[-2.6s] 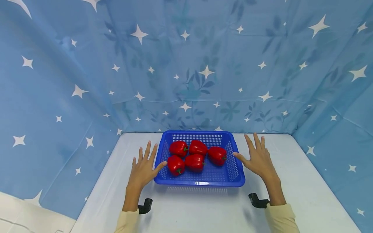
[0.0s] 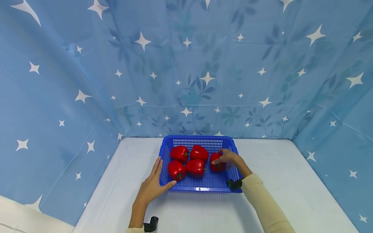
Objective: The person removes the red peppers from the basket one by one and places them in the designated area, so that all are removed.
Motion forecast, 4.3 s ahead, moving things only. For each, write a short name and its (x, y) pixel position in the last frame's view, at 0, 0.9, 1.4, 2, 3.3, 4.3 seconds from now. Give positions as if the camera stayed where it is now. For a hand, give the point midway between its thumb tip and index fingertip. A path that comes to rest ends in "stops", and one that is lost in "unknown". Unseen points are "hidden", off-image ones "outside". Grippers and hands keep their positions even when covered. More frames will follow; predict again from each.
red bell pepper: (217, 162) (217, 153) (225, 143) (253, 136) (253, 158) (252, 157)
right hand: (220, 158) (219, 148) (230, 138) (263, 133) (258, 153) (259, 153)

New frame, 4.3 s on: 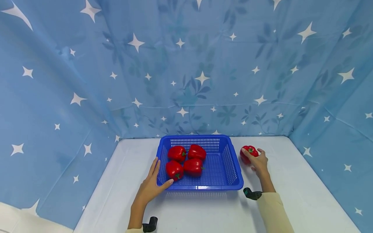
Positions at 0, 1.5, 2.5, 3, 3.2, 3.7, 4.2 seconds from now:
right hand: (256, 150) (214, 141) (201, 149) (199, 150) stops

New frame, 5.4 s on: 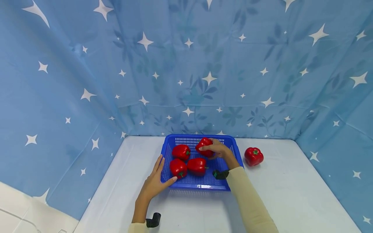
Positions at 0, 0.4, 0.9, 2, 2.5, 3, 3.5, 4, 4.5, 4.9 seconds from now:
red bell pepper: (205, 147) (206, 145) (207, 143) (218, 136) (236, 129) (258, 127) (274, 139) (274, 150) (272, 155) (272, 156)
right hand: (206, 145) (208, 143) (210, 140) (222, 132) (242, 125) (265, 123) (280, 135) (281, 146) (278, 153) unknown

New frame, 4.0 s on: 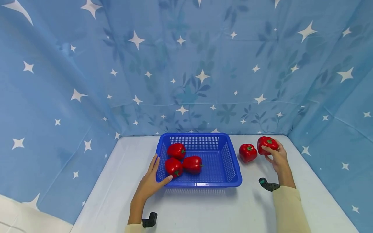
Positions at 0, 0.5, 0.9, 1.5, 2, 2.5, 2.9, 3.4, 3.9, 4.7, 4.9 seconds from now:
red bell pepper: (267, 146) (266, 151) stops

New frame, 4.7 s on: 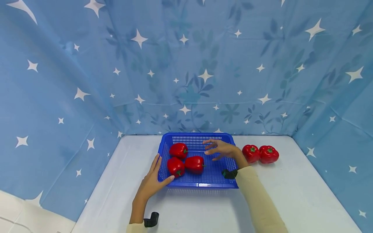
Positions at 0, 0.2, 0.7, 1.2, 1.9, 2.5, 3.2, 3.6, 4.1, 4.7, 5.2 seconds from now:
red bell pepper: (194, 164) (194, 164) (194, 164) (195, 165) (197, 162) (201, 155) (204, 150) (209, 143) (220, 139) (242, 138) (267, 152)
right hand: (207, 149) (203, 154) (199, 158) (196, 161) (201, 160) (204, 154) (210, 147) (215, 139) (225, 133) (251, 130) (274, 146)

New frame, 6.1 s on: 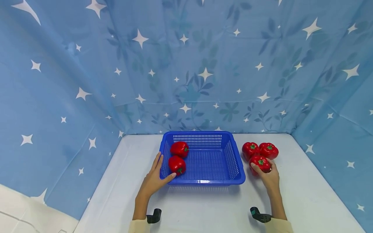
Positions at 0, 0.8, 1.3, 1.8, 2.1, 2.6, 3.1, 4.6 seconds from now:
right hand: (265, 162) (264, 162) (271, 160) (273, 148) (261, 141) (214, 134) (196, 141) (186, 148)

